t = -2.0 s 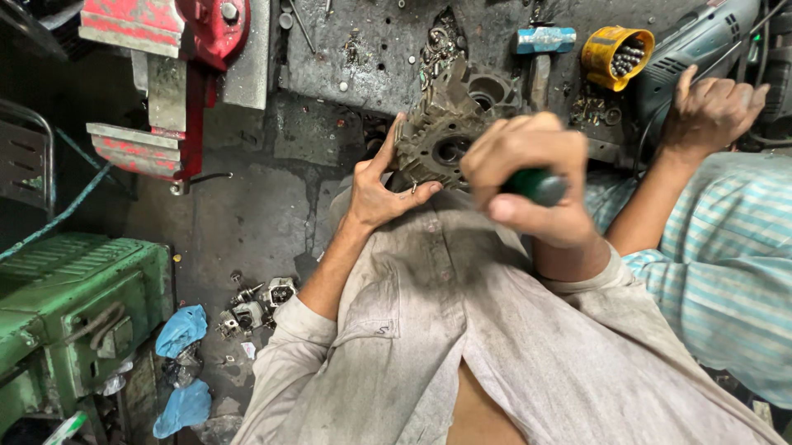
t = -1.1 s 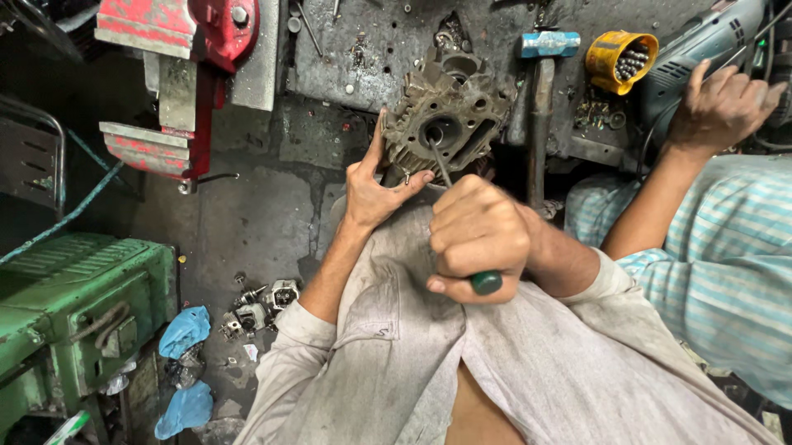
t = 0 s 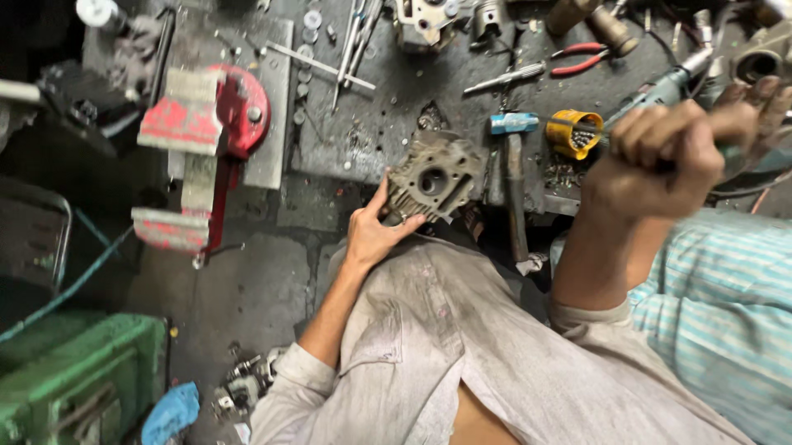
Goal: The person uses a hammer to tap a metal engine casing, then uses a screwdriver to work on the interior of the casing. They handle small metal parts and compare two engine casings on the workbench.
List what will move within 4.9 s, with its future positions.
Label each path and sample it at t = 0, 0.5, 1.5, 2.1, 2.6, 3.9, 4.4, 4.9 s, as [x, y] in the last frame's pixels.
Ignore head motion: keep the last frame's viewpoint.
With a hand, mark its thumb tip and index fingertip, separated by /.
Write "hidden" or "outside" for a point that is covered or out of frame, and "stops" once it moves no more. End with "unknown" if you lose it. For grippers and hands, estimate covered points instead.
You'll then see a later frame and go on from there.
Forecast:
beige metal engine casing with intake pipe: [436, 176] [389, 137] stops
green-handled screwdriver: [662, 148] [601, 96] [526, 30] stops
small dark engine valve: hidden hidden hidden [418, 94] [445, 104] [436, 148] hidden hidden
left hand: [420, 221]/[384, 171] [382, 173]/[348, 154] [271, 31]/[262, 26] [391, 116]/[395, 107] [390, 165]/[375, 131] [219, 27]/[211, 14] [358, 54]/[363, 41] [365, 207]/[333, 178]
right hand: [702, 137]/[678, 153] outside/[599, 12] [494, 56]/[505, 53] [431, 84]/[432, 65] [446, 109]/[458, 100] [440, 152]/[436, 143] [478, 114]/[455, 99] [430, 95]/[426, 85]

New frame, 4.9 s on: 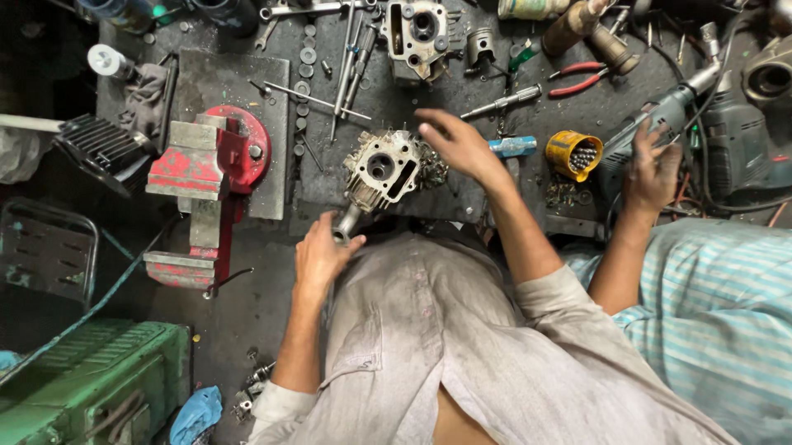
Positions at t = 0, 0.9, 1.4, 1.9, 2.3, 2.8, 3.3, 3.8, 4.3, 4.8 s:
left hand: [364, 238]/[332, 210] [346, 154]/[336, 142] [377, 215]/[379, 209] [385, 211]/[385, 206] stops
right hand: [423, 131]/[419, 118] [427, 180]/[419, 164] [386, 163]/[400, 161] [381, 166]/[397, 161] [383, 168]/[396, 163] [397, 185]/[393, 176] [391, 187]/[384, 176] [387, 195]/[382, 180] [388, 189]/[383, 176] [387, 185]/[385, 175]

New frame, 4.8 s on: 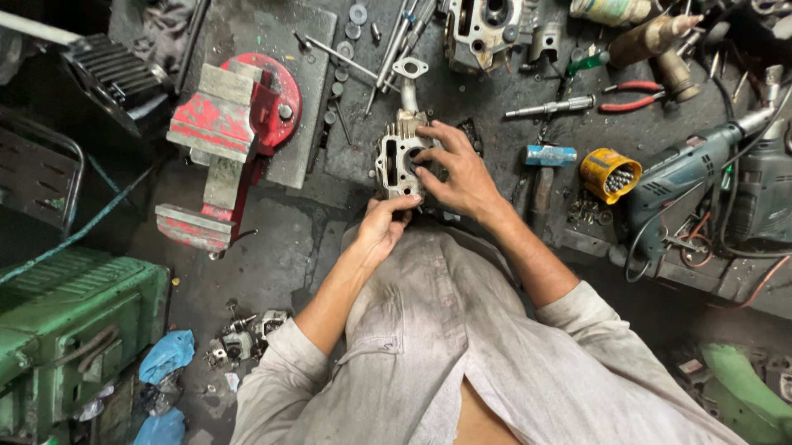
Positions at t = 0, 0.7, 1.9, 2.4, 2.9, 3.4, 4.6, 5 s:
right hand: [420, 173]/[420, 162] [419, 172]/[419, 159] [420, 169]/[421, 157] [421, 168]/[422, 151] [468, 77]/[469, 68] [426, 146]/[439, 139] [420, 170]/[424, 150] outside

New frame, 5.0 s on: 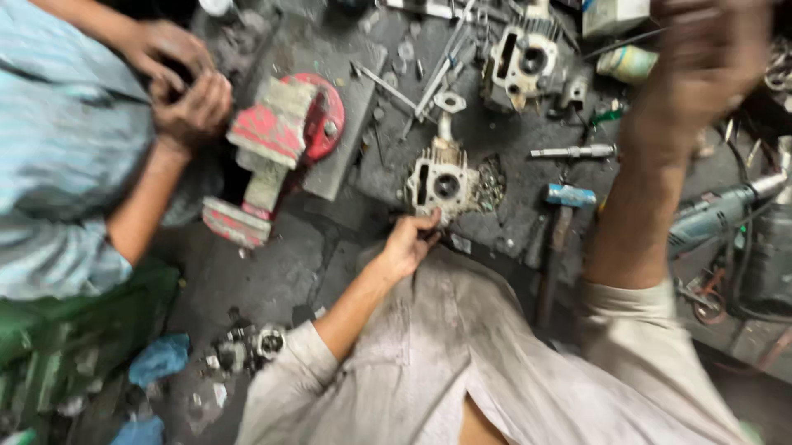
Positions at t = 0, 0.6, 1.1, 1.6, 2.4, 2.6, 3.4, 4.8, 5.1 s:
beige metal engine casing with intake pipe: [442, 185] [442, 187] [440, 189] [415, 171] stops
grey finned engine casing with intake pipe: [525, 62] [525, 62] [525, 62] [525, 64] [523, 129] [528, 202] [474, 212] [483, 207] [483, 208]
left hand: [434, 219]/[435, 211] [428, 219]/[413, 211] [424, 185]/[408, 179] [397, 162]/[383, 153] [410, 117]/[405, 101] [457, 149]/[449, 114] [435, 258]/[428, 240] [453, 240]/[444, 228] [455, 246]/[449, 228]
right hand: [661, 26]/[654, 14] [316, 56]/[316, 46] [506, 33]/[516, 26] [485, 94]/[555, 49] [497, 161]/[563, 114] [515, 234]/[561, 192] [527, 231]/[479, 193] [507, 193]/[514, 185] [498, 199]/[506, 193]

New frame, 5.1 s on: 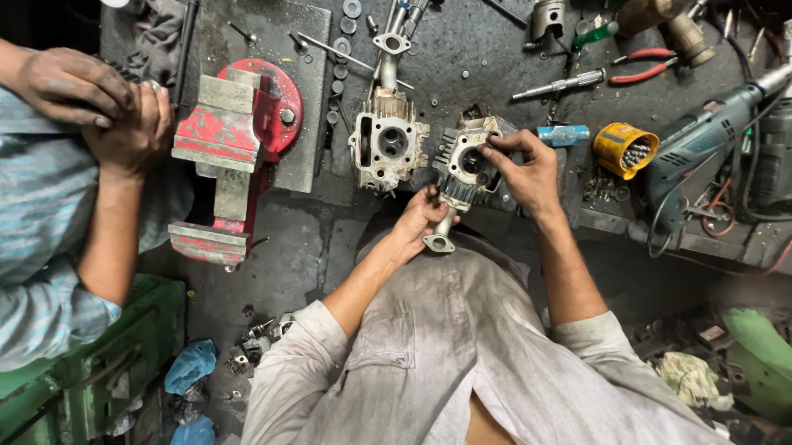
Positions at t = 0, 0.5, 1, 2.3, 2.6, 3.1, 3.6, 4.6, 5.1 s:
left hand: [449, 208]/[440, 191] [452, 209]/[444, 192] [448, 199]/[440, 188] [451, 192]/[440, 179] [451, 192]/[441, 179] stops
right hand: [486, 151]/[494, 142] [481, 154]/[491, 146] [475, 174]/[481, 158] [474, 172]/[476, 154] stops

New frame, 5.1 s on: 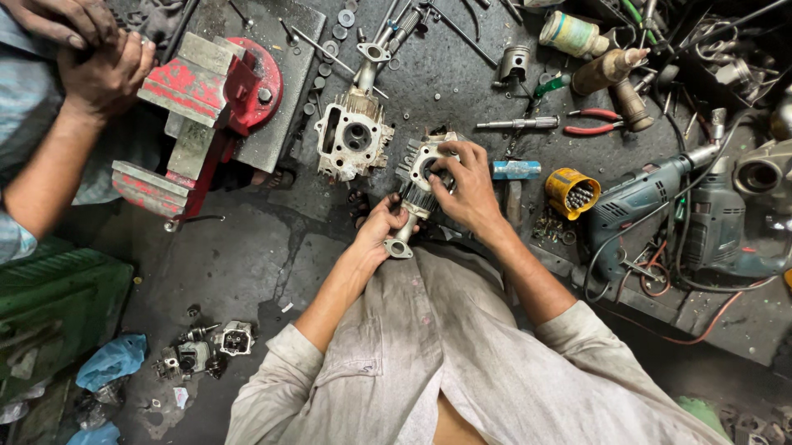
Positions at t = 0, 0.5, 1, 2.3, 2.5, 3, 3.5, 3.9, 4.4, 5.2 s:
grey finned engine casing with intake pipe: [429, 171] [432, 170] [434, 168] [435, 169] [429, 168] [446, 173] [453, 179] [454, 155] [448, 156] [444, 163]
small dark engine valve: hidden hidden hidden hidden hidden [496, 181] [557, 218] [556, 220] [543, 167] hidden
left hand: [410, 215]/[402, 197] [406, 210]/[391, 206] [407, 204]/[399, 200] [358, 216]/[367, 211] [398, 217]/[383, 194] [425, 227]/[393, 159] [449, 137]/[471, 145] [472, 122]/[486, 105] [424, 158]/[410, 154] [425, 195]/[427, 197]
right hand: [433, 181]/[437, 170] [432, 181]/[439, 166] outside [398, 130]/[392, 112] [442, 194]/[436, 169] [513, 177]/[515, 166] [567, 212]/[565, 208] [569, 215]/[565, 212] [558, 163]/[554, 160] [457, 150]/[470, 147]

